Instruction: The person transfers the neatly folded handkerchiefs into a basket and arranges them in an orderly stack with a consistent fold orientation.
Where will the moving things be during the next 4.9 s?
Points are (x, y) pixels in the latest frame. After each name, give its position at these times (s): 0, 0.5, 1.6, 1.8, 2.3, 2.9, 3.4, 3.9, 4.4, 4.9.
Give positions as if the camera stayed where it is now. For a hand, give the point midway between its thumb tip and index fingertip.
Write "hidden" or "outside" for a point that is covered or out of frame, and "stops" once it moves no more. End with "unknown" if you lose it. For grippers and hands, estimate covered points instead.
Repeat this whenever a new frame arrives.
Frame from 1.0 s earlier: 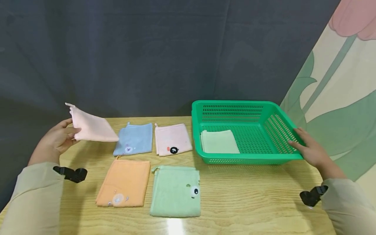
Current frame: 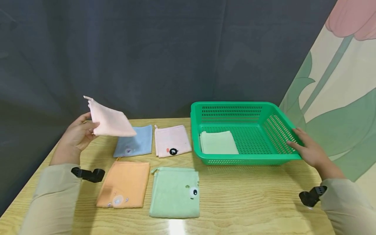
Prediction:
plain pale pink handkerchief: (111, 123) (121, 119) (142, 118) (147, 118) (157, 118) (167, 120) (174, 120) (183, 120) (193, 122) (201, 125)

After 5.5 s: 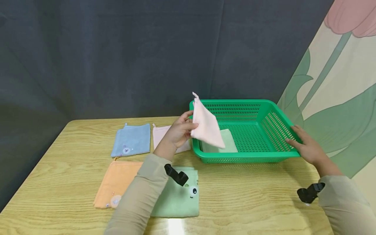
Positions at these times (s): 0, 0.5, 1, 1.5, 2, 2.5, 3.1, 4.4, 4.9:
plain pale pink handkerchief: (206, 125) (213, 127) (222, 128) (228, 130) (230, 133) (229, 136) (228, 138) (225, 141) (221, 141)
left hand: (202, 117) (209, 119) (218, 118) (225, 121) (229, 125) (228, 128) (225, 134) (216, 140) (218, 134)

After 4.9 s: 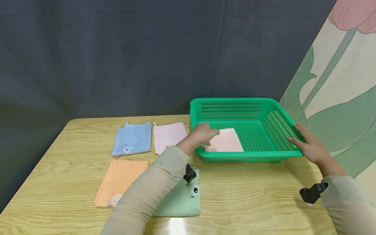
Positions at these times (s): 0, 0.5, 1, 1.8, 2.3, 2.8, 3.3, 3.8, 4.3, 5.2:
left hand: (219, 133) (216, 127) (207, 126) (190, 126) (180, 128) (169, 128) (155, 129) (140, 130) unknown

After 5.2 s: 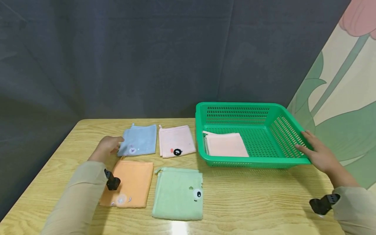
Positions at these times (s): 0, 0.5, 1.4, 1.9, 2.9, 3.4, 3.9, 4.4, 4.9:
blue handkerchief: (138, 140) (138, 140) (139, 140) (139, 140) (138, 138) (139, 136) (141, 132) (145, 127) (152, 121)

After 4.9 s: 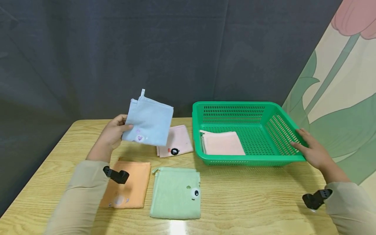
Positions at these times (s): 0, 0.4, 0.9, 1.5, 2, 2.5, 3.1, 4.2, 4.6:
blue handkerchief: (149, 121) (154, 120) (161, 119) (172, 119) (180, 117) (189, 117) (199, 118) (216, 122) (218, 123)
left hand: (138, 122) (143, 121) (150, 121) (160, 120) (167, 118) (176, 119) (186, 120) (204, 124) (208, 124)

